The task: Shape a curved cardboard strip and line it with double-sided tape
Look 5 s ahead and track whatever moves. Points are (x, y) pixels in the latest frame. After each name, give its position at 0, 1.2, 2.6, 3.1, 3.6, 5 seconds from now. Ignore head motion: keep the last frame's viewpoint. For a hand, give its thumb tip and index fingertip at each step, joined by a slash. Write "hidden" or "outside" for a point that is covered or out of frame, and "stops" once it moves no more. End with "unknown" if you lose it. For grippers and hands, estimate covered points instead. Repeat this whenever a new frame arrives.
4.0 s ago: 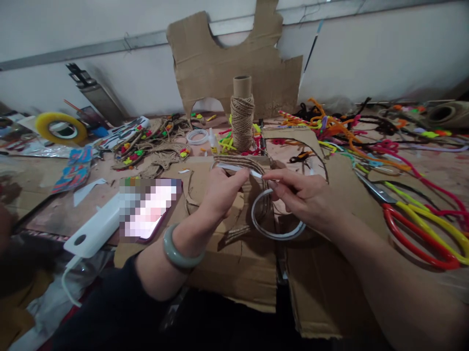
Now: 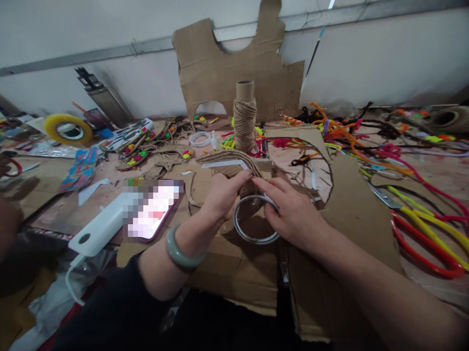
curved cardboard strip: (242, 162) (241, 161) (233, 155) (232, 155) (225, 155) (242, 224)
white double-sided tape roll: (257, 218) (256, 216) (258, 210) (258, 209) (260, 198) (301, 215)
left hand: (253, 169)/(248, 177) (251, 172)/(245, 184) (250, 169)/(239, 190) (253, 177)/(239, 189) (252, 168)/(247, 178) (279, 207)/(271, 210)
right hand: (269, 201)/(250, 181) (267, 199)/(251, 180) (272, 193)/(256, 183) (272, 193)/(256, 183) (265, 185)/(261, 176) (285, 196)/(270, 193)

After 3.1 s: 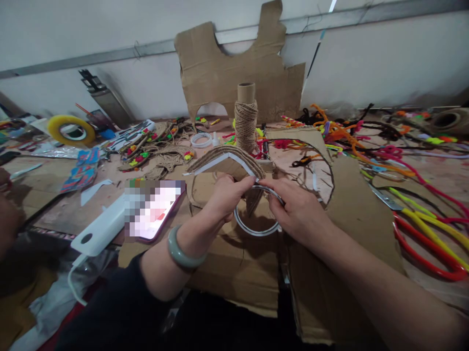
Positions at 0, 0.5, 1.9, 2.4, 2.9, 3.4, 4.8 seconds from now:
curved cardboard strip: (233, 156) (227, 157) (243, 225) (242, 216) stops
white double-sided tape roll: (259, 210) (261, 199) (302, 216) (289, 210) (286, 212) (285, 212) (287, 205)
left hand: (254, 178)/(240, 190) (253, 169)/(248, 179) (280, 209)/(272, 212) (268, 194)/(261, 198) (269, 191)/(265, 193) unknown
right hand: (273, 194)/(257, 184) (266, 186)/(262, 177) (286, 197)/(271, 194) (285, 185)/(274, 189) (282, 189)/(268, 188) (281, 190)/(266, 190) (287, 181)/(273, 181)

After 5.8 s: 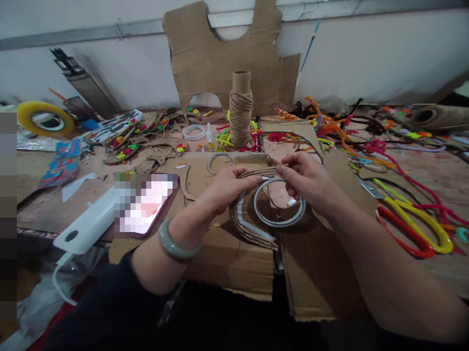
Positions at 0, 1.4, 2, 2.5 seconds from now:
curved cardboard strip: (237, 209) (238, 216) stops
right hand: (272, 167)/(278, 167) (268, 177)/(275, 186) stops

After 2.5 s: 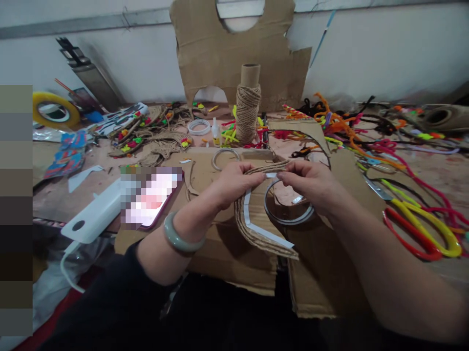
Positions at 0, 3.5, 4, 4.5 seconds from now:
curved cardboard strip: (243, 214) (261, 215) (263, 216) (266, 216)
white double-sided tape roll: (289, 201) (278, 178) (272, 178) (273, 178)
scissors with red and yellow handles: (402, 211) (402, 211) (424, 217) (401, 238)
left hand: (266, 177)/(262, 181) (267, 169)/(264, 175) (264, 171)/(263, 178) (263, 168)/(260, 170)
right hand: (275, 174)/(283, 181) (418, 209)/(418, 205) (417, 218)/(421, 211) (370, 233)/(357, 204)

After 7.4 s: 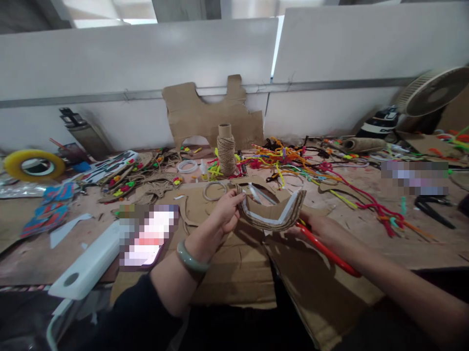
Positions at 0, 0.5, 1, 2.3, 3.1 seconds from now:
curved cardboard strip: (267, 223) (263, 225) (256, 226) (243, 227) (241, 225)
scissors with red and yellow handles: (308, 232) (312, 225) (319, 203) stops
right hand: (285, 227)/(279, 215) (301, 223)/(296, 210) (305, 192)/(308, 185) (243, 188)/(249, 195) (244, 192)/(247, 195)

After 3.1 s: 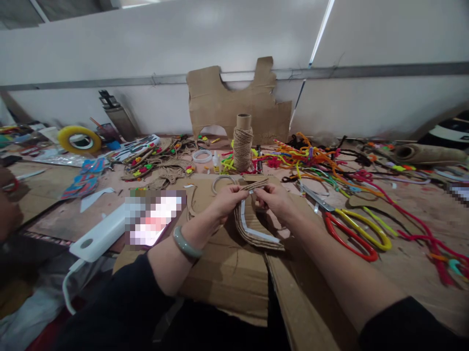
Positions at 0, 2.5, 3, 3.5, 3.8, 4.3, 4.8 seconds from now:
curved cardboard strip: (243, 226) (250, 192) (251, 188) (247, 176) (245, 174) (236, 170) (253, 180)
left hand: (254, 194)/(249, 196) (256, 199)/(255, 198) (256, 196)/(254, 196) (250, 188)/(245, 190) (248, 186)/(244, 188) (242, 181)/(237, 183) (256, 194)/(251, 198)

